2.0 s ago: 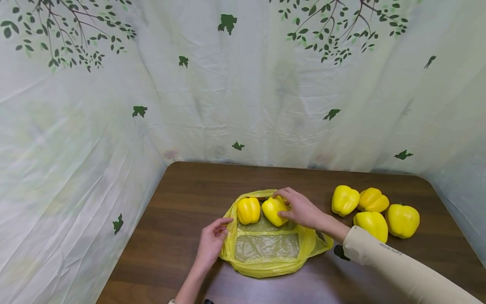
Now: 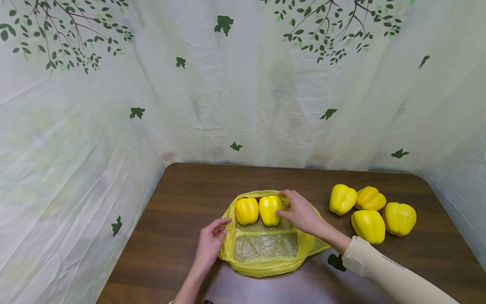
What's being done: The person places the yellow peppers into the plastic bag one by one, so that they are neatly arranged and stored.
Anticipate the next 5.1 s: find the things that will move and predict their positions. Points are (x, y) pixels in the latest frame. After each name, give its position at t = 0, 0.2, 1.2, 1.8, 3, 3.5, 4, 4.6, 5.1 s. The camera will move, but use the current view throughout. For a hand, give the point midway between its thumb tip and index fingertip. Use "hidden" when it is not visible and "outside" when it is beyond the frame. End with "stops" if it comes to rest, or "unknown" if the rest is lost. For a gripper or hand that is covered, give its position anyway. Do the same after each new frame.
right hand: (269, 203) (272, 205) (290, 216) (301, 218) (330, 230) (343, 232) (358, 229) (367, 226) (368, 218)

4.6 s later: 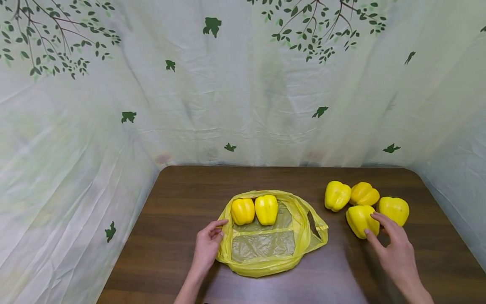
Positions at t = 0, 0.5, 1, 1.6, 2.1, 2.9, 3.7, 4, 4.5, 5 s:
right hand: (361, 221) (362, 214) (364, 211) (361, 211) (361, 210) (358, 216) stops

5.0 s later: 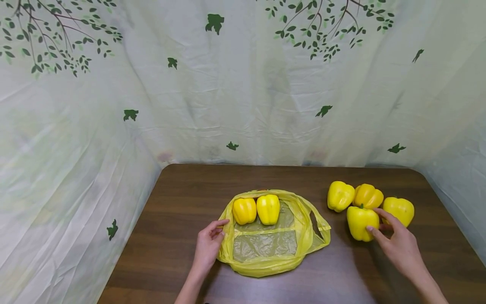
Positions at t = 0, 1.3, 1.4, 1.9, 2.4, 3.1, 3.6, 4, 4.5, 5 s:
yellow bell pepper: (362, 223) (343, 212) (341, 210) (330, 208) (316, 208) (301, 210) (295, 211) (293, 212) stops
right hand: (363, 218) (344, 206) (342, 206) (331, 204) (318, 204) (301, 204) (295, 205) (293, 205) (290, 205) (289, 208)

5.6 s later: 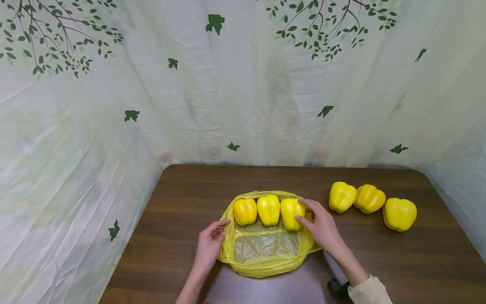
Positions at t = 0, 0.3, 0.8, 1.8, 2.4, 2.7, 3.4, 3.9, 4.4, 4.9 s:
right hand: (291, 210) (294, 211) (305, 214) (326, 224) (345, 224) (357, 223) (383, 219) (393, 210) (396, 205) (400, 207)

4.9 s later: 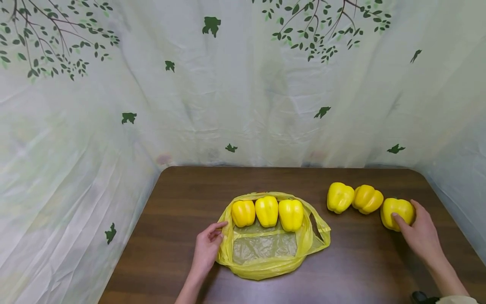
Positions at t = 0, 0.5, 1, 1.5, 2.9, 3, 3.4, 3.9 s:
yellow bell pepper: (397, 214) (396, 213) (396, 215) (395, 215) (386, 220) (384, 219) (376, 219) (365, 219)
right hand: (397, 207) (397, 207) (396, 210) (396, 211) (385, 214) (383, 214) (376, 214) (365, 214)

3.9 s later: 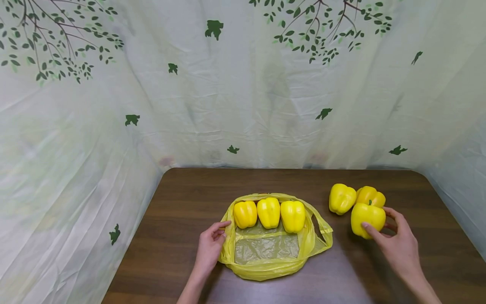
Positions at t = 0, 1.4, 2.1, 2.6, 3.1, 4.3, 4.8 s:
yellow bell pepper: (368, 220) (340, 226) (324, 229) (314, 230) (303, 232) (278, 238) (270, 239)
right hand: (367, 215) (339, 218) (324, 220) (313, 221) (301, 223) (277, 229) (268, 229)

